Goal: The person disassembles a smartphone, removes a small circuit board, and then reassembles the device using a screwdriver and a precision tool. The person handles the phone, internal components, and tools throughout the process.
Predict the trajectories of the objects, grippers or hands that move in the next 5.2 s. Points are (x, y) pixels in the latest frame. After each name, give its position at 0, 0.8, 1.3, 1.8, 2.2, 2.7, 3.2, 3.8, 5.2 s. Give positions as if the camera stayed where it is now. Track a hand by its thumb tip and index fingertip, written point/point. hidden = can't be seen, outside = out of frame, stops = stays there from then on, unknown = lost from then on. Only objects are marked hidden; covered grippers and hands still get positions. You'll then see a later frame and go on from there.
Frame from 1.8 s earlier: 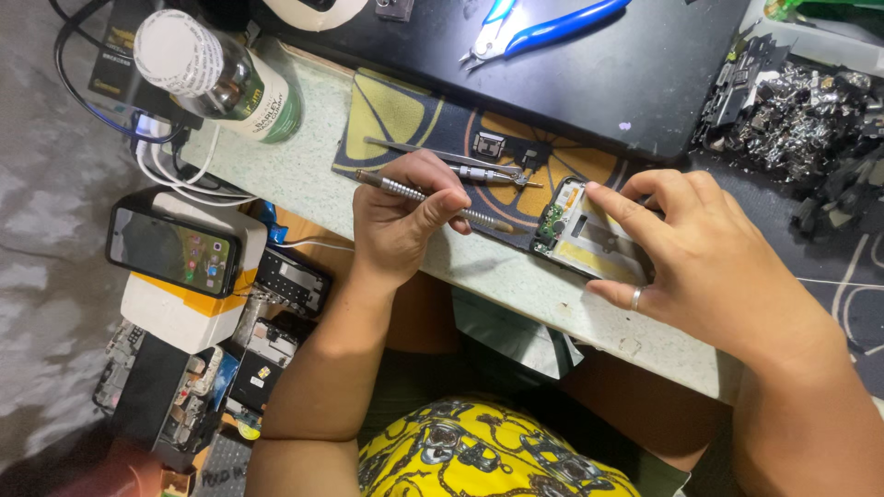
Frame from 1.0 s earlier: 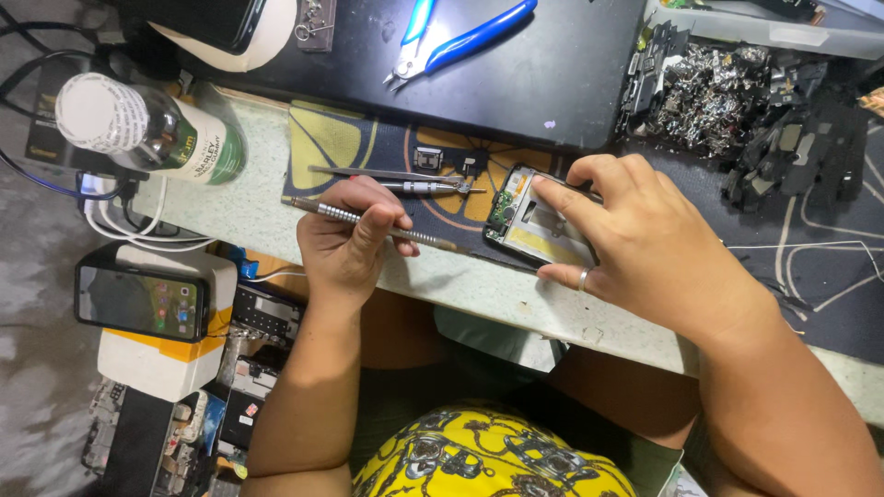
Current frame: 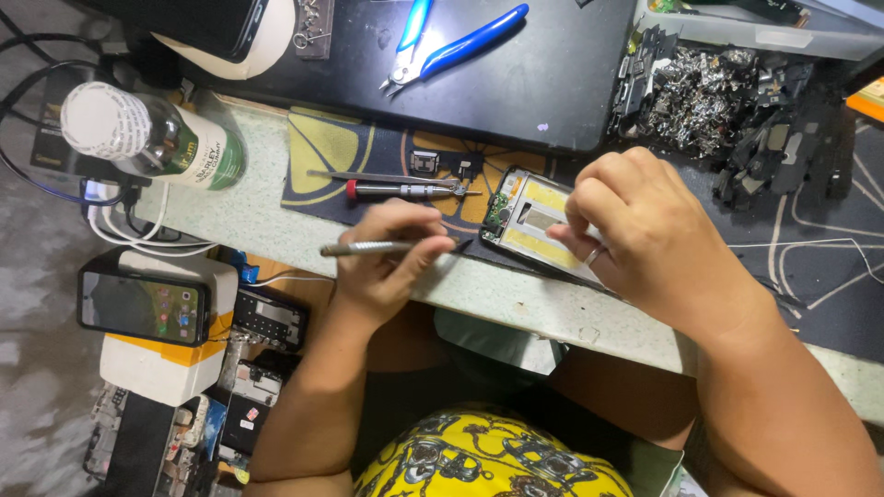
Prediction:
silver metal precision pry tool: (391, 247) (399, 265) (384, 261) (385, 253) (395, 269) (403, 270) (400, 283) (407, 294) (412, 295)
left hand: (448, 241)/(432, 214) (464, 256)/(448, 244) (452, 253)/(432, 231) (441, 236)/(422, 221) (450, 251)/(439, 236) (450, 256)/(448, 233) (445, 265)/(446, 249) (446, 272)/(449, 262) (454, 273)/(455, 260)
right hand: (554, 234)/(589, 225) (524, 247)/(532, 198) (516, 278)/(511, 214) (521, 291)/(504, 213) (528, 275)/(503, 191) (529, 281)/(514, 164) (529, 278)/(519, 161) (529, 279)/(519, 161) (521, 266)/(506, 194)

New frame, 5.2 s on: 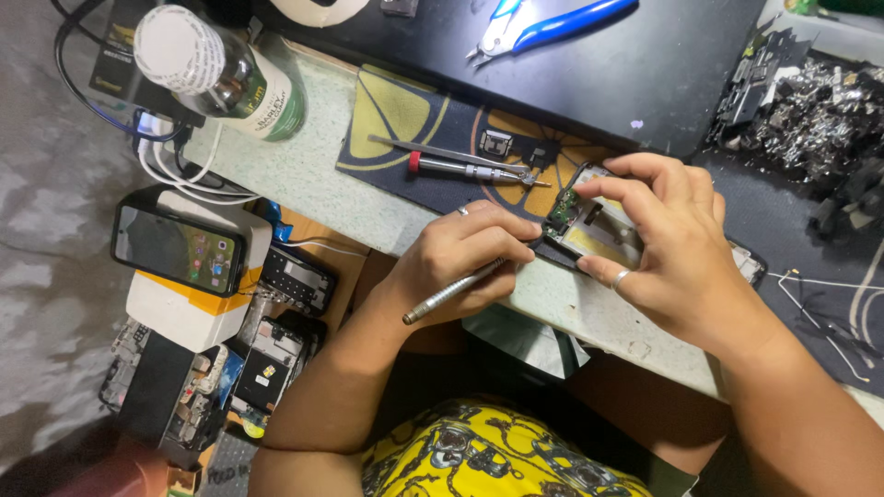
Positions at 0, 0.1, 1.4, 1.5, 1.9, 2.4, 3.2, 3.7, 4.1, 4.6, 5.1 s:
silver metal precision pry tool: (467, 282) (466, 278) (463, 179) (461, 180) (461, 180) (463, 188) (474, 185) (486, 171) stops
left hand: (513, 265)/(520, 253) (512, 264)/(519, 251) (503, 198)/(494, 185) (503, 197)/(491, 183) (499, 196)/(483, 180) (503, 204)/(486, 187) (507, 206)/(493, 172) (516, 193)/(481, 153) (516, 194)/(488, 154) stops
right hand: (581, 268)/(582, 191) (581, 269)/(582, 192) (584, 295)/(571, 222) (583, 296)/(570, 223) (585, 299)/(570, 223) (585, 298)/(568, 224) (587, 296)/(570, 223) (585, 296)/(568, 228) (584, 298)/(568, 228) (585, 296)/(567, 225) (582, 292)/(558, 228)

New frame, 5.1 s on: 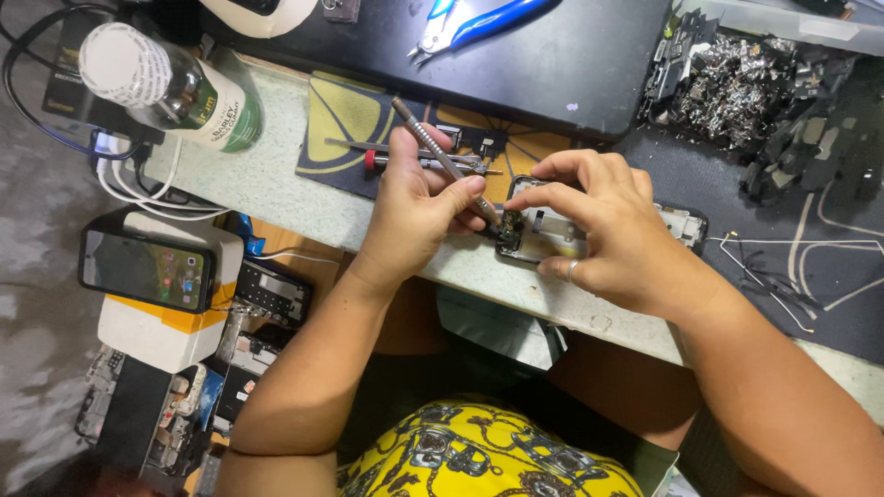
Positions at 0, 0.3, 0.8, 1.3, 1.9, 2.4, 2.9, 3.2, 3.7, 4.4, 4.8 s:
silver metal precision pry tool: (447, 163) (447, 164) (450, 162) (449, 163) (449, 167) (451, 167) (418, 156) (389, 166) (380, 171) (387, 137) (394, 150)
left hand: (475, 179)/(445, 145) (477, 180)/(447, 143) (479, 181)/(449, 145) (479, 183)/(450, 144) (480, 183)/(452, 147) (484, 184)/(456, 148) (452, 165)/(417, 127) (419, 169)/(381, 132) (417, 179)/(374, 139) (377, 147)/(395, 125) (419, 175)/(432, 158)

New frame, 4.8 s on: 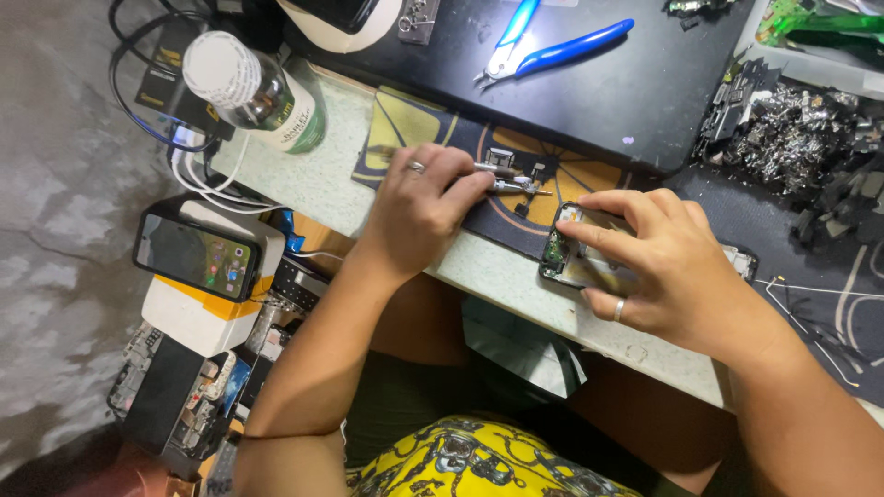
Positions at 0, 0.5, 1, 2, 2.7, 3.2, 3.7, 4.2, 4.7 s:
red-capped precision screwdriver: (501, 185) (517, 187) (545, 168) (591, 219) (582, 213) (585, 211) (598, 220) (599, 235) (617, 228)
opened smartphone frame: (605, 264) (606, 266) (604, 252) (610, 252) stops
left hand: (471, 189)/(486, 174) (489, 182)/(513, 165) (508, 192)/(520, 165) (572, 234)/(562, 208) (584, 248)/(583, 225) (585, 247)/(583, 224) (573, 246)/(584, 233) (589, 268)/(578, 236) (577, 258)/(596, 245)
right hand: (594, 300)/(565, 227) (594, 302)/(561, 227) (587, 288)/(570, 213) (590, 283)/(577, 209) (589, 280)/(575, 206) (589, 281)/(574, 207) (593, 282)/(578, 207) stops

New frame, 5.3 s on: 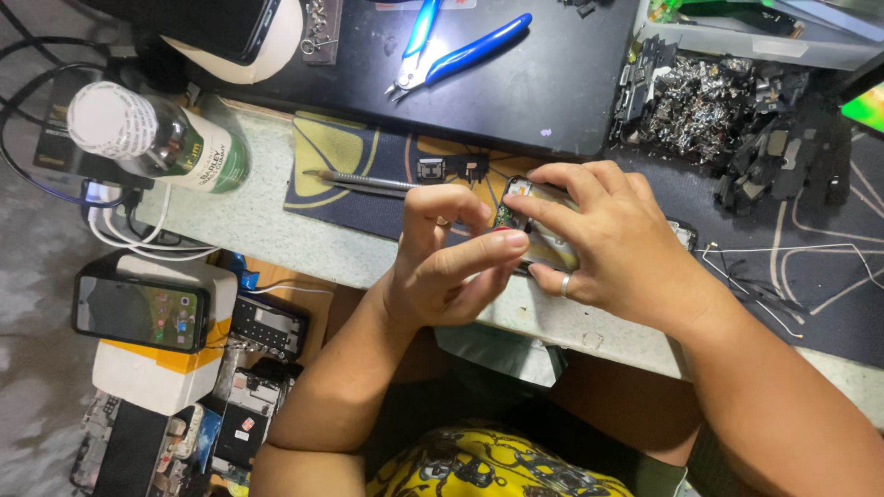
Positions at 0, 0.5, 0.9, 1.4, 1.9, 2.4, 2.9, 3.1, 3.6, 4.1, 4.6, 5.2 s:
red-capped precision screwdriver: (501, 231) (501, 231) (499, 228) (499, 228) (504, 228) (488, 225) (464, 213) (467, 211) (476, 207) (439, 200) stops
left hand: (516, 243)/(518, 231) (517, 242)/(515, 233) (493, 243)/(510, 233) (503, 236)/(511, 234) (523, 244)/(518, 229) (508, 235)/(489, 212) (497, 233)/(434, 186) (501, 233)/(433, 185) (509, 225)/(445, 177) (480, 209)/(397, 176) stops
right hand: (539, 273)/(513, 197) (538, 271)/(510, 197) (536, 273)/(508, 195) (535, 273)/(510, 196) (538, 272)/(513, 196) (535, 272)/(512, 201) (528, 257)/(517, 195) (523, 247)/(525, 213) (524, 240)/(538, 225) (520, 252)/(521, 200) (509, 265)/(516, 206) (568, 242)/(546, 225)

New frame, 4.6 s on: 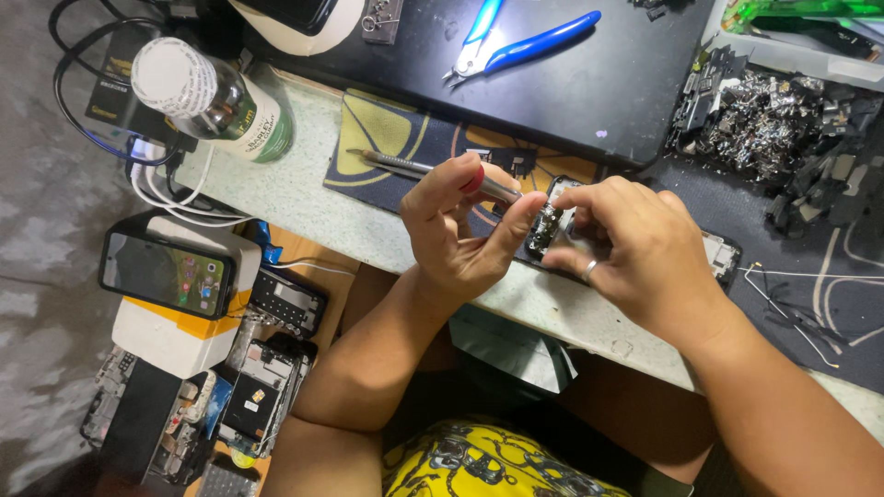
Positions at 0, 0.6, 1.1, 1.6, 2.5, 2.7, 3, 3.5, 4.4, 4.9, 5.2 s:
red-capped precision screwdriver: (497, 189) (494, 191) (490, 189) (489, 184) (516, 277) (525, 275) (528, 273) (525, 278) (591, 202) (591, 195) (579, 196)
small green circuit board: (544, 228) (544, 228) (544, 228) (545, 221) (553, 221) (552, 216) (550, 219) (545, 233) (640, 150) (634, 159) (629, 163)
left hand: (534, 201)/(466, 156) (532, 204)/(462, 160) (525, 202)/(454, 157) (526, 197)/(454, 156) (518, 248)/(542, 231) (522, 245)/(544, 222) (517, 245)/(537, 225) (518, 250)/(536, 227) (601, 159)/(643, 137) (581, 156)/(635, 124) (613, 162)/(621, 123)
right hand: (548, 263)/(563, 204) (610, 246)/(591, 226) (548, 246)/(562, 204) (531, 251)/(554, 201) (568, 232)/(571, 174) (567, 228)/(579, 172) (566, 228)/(573, 189) (557, 245)/(574, 189) (638, 165)/(695, 123) (660, 178)/(679, 132) (662, 179)/(678, 144)

